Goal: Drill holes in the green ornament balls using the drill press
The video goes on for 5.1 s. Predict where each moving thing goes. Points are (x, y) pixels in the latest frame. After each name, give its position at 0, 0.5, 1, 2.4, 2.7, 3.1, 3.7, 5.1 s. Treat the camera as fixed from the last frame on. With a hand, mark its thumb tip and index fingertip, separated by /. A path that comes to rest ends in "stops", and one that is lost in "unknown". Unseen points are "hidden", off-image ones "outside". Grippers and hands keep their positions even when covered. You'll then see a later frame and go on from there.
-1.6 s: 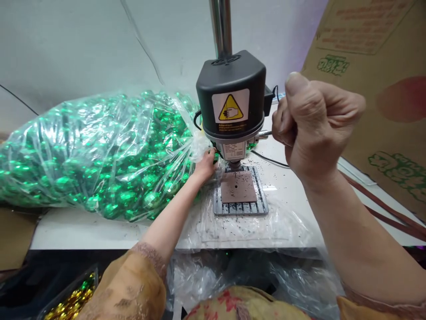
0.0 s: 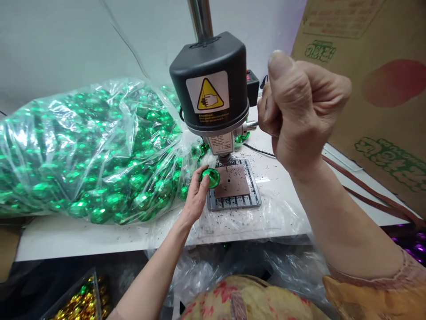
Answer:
drill press feed lever: (255, 124) (256, 126) (256, 125) (250, 130) (251, 133) (254, 134) (249, 136) (251, 127)
green faceted ornament ball: (216, 177) (212, 177) (223, 174) (229, 177) (229, 177) (229, 177) (228, 202) hidden

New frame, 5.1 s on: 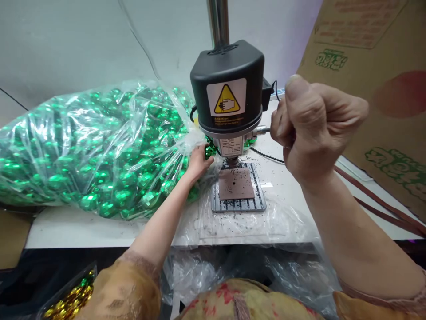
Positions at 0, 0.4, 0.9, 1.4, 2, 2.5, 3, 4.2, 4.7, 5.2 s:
drill press feed lever: (266, 130) (265, 131) (270, 130) (271, 131) (269, 130) (266, 134) (266, 137) (264, 139) (264, 133) (269, 132)
green faceted ornament ball: (210, 151) (216, 177) (228, 178) (230, 178) (235, 178) (235, 177) (235, 177) (252, 253) hidden hidden
left hand: (217, 153)/(210, 148) (210, 175)/(214, 165) (229, 181)/(223, 169) (235, 181)/(229, 170) (240, 182)/(233, 170) (240, 182)/(233, 170) (241, 183)/(234, 170) (257, 274)/(258, 260) (204, 167)/(214, 161) (212, 159)/(211, 151)
right hand: (288, 81)/(286, 135) (285, 80)/(287, 136) (296, 78)/(282, 134) (291, 80)/(288, 139) (285, 66)/(285, 129) (294, 122)/(293, 163) (286, 142)/(282, 170) unknown

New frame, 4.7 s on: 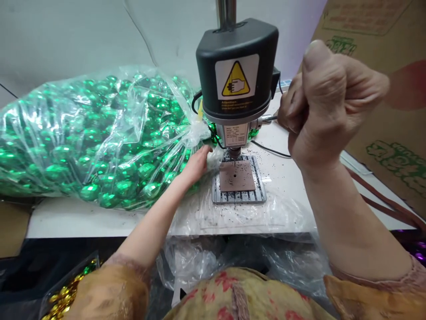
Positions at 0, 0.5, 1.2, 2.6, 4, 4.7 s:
drill press feed lever: (272, 118) (278, 116) (280, 115) (280, 115) (276, 121) (274, 118)
green faceted ornament ball: hidden (209, 148) (222, 174) (236, 170) (236, 171) (239, 242)
left hand: (204, 160)/(214, 153) (213, 152)/(211, 144) (219, 169)/(216, 167) (242, 179)/(232, 163) (242, 178)/(232, 163) (248, 258)/(250, 240)
right hand: (312, 48)/(294, 118) (311, 47)/(295, 118) (322, 44)/(296, 119) (310, 57)/(301, 126) (295, 99)/(290, 146) (308, 33)/(297, 104)

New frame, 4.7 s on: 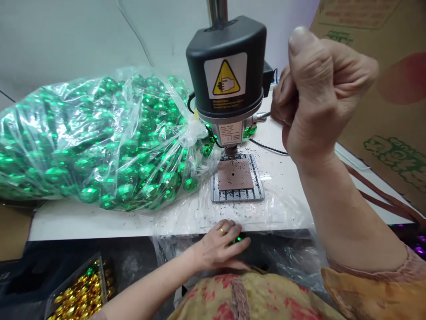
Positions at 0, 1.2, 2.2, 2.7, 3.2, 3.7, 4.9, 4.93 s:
drill press feed lever: (265, 116) (269, 111) (275, 111) (270, 115) (267, 118) (265, 123) (263, 118) (263, 117)
green faceted ornament ball: (206, 149) (218, 169) (233, 167) (237, 166) (235, 167) (234, 168) (238, 247) (237, 245)
left hand: (247, 255)/(248, 237) (220, 173)/(214, 158) (234, 173)/(230, 161) (239, 176)/(229, 162) (239, 176)/(230, 162) (240, 176)/(231, 162) (238, 259)/(244, 255) (237, 260)/(242, 257)

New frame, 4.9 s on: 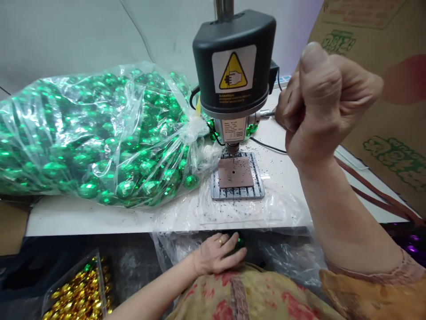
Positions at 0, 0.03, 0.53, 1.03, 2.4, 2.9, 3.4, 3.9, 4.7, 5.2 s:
drill press feed lever: (270, 113) (269, 112) (264, 113) (265, 111) (262, 116) (272, 95) (273, 106) (276, 111) (283, 102) (280, 104)
clear bag of green ornaments: (99, 138) (99, 138) (70, 139) (79, 133) (100, 135) stops
green faceted ornament ball: hidden hidden hidden hidden hidden hidden hidden (220, 174) (226, 162) (230, 163)
left hand: (237, 255)/(243, 251) (236, 256)/(242, 253) (162, 185)/(130, 173) (159, 162)/(144, 148) unknown
right hand: (304, 51)/(291, 115) (304, 52)/(290, 116) (304, 60)/(288, 119) (303, 65)/(287, 121) (304, 58)/(292, 123) (299, 63)/(285, 125) (296, 80)/(289, 134) (307, 24)/(290, 108) (323, 8)/(291, 105) (309, 25)/(293, 106)

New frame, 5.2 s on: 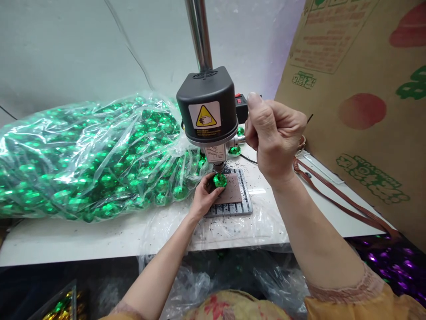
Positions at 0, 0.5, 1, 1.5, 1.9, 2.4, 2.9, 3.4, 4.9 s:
drill press feed lever: (242, 140) (240, 138) (238, 140) (236, 144) (240, 145) (241, 148) (235, 146) stops
green faceted ornament ball: (220, 180) (222, 184) (224, 184) (224, 184) (224, 184) (224, 184) (224, 184) (234, 265) hidden
green faceted ornament ball: (202, 163) (202, 163) (202, 163) (202, 163) (202, 163) (202, 163) (202, 163) (202, 163) (205, 180)
left hand: (224, 187)/(216, 173) (227, 191)/(219, 177) (228, 192)/(220, 177) (228, 192)/(221, 178) (229, 192)/(221, 178) (229, 192)/(222, 178) (229, 190)/(220, 178) (236, 286)/(244, 278) (209, 187)/(209, 176)
right hand: (250, 94)/(252, 141) (250, 94)/(250, 141) (247, 104)/(250, 147) (253, 135)/(253, 168) (251, 148)/(257, 176) (249, 158)/(258, 180) (249, 118)/(250, 155) (251, 105)/(250, 145) (246, 112)/(251, 149)

